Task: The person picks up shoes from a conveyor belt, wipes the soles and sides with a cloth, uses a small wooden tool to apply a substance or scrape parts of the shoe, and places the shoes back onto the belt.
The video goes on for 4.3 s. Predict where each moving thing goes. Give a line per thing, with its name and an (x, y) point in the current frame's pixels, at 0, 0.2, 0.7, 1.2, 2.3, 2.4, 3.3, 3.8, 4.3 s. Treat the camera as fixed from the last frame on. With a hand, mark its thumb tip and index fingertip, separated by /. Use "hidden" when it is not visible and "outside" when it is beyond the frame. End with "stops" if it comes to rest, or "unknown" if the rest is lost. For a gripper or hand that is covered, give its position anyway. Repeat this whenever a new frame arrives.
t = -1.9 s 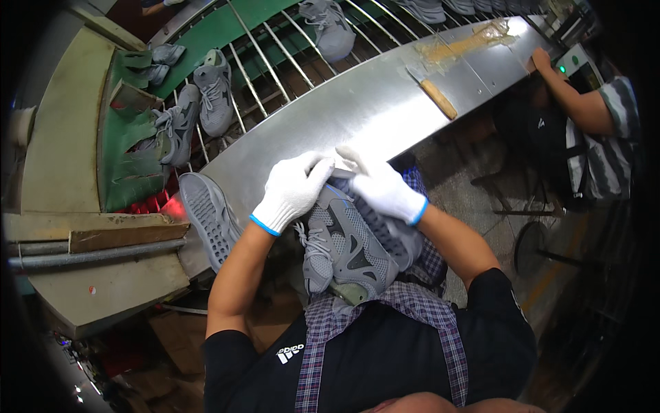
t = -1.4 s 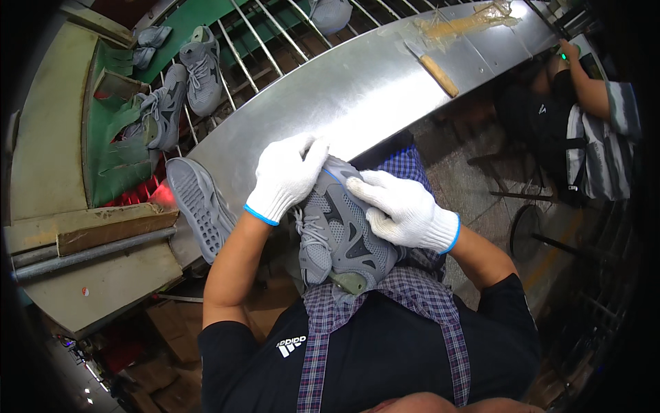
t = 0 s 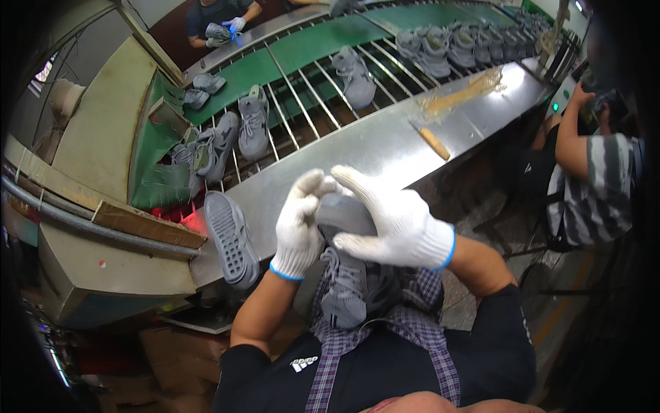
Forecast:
gray sneaker with sole: (351, 253) (375, 239) (390, 254) (366, 269) (368, 252) (368, 252) (374, 241) (347, 176) (284, 157)
left hand: (314, 202)/(322, 179) (314, 228)/(340, 221) (376, 277)/(374, 229) (336, 260)/(336, 237) (382, 285)/(356, 257) (381, 283)/(354, 254) (352, 282)/(333, 217) (364, 202)/(327, 160) (284, 170)/(245, 154)
right hand: (345, 245)/(345, 167) (403, 267)/(414, 180) (384, 222)/(372, 190) (410, 255)/(403, 246) (384, 286)/(377, 245) (383, 285)/(377, 244) (380, 254)/(360, 226) (360, 135)/(355, 131) (391, 142)/(388, 118)

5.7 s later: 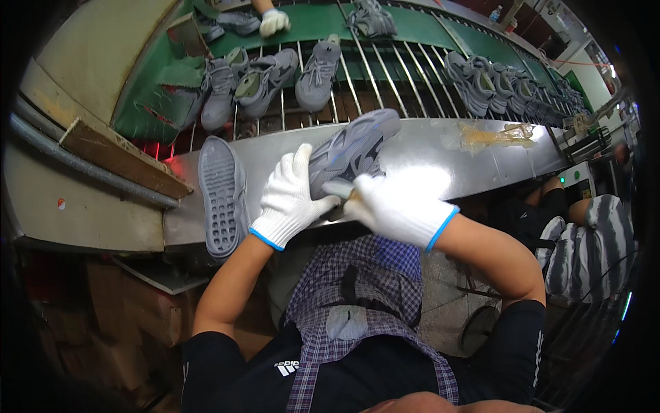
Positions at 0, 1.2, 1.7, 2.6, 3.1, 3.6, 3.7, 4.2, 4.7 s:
gray sneaker with sole: (349, 157) (349, 175) (367, 171) (363, 173) (360, 174) (348, 177) (345, 174) (345, 173) (352, 176)
wooden-handled knife: (349, 192) (431, 157) (428, 155) (394, 171) (404, 164) (382, 172) (377, 161) (381, 163) (388, 174)
left hand: (331, 198)/(304, 145) (379, 178)/(378, 134) (328, 193)/(324, 133) (359, 186)/(358, 136) (353, 189)/(354, 152) (334, 190)/(333, 152) (336, 186)/(332, 151) (333, 184)/(332, 155) (340, 183)/(361, 148)
right hand: (357, 205)/(370, 196) (421, 162)/(436, 153) (421, 163)/(433, 144) (391, 184)/(405, 182) (404, 178)/(412, 170) (380, 180)/(390, 175) (374, 171)/(384, 170) (380, 171)/(393, 170) (387, 186)/(397, 179)

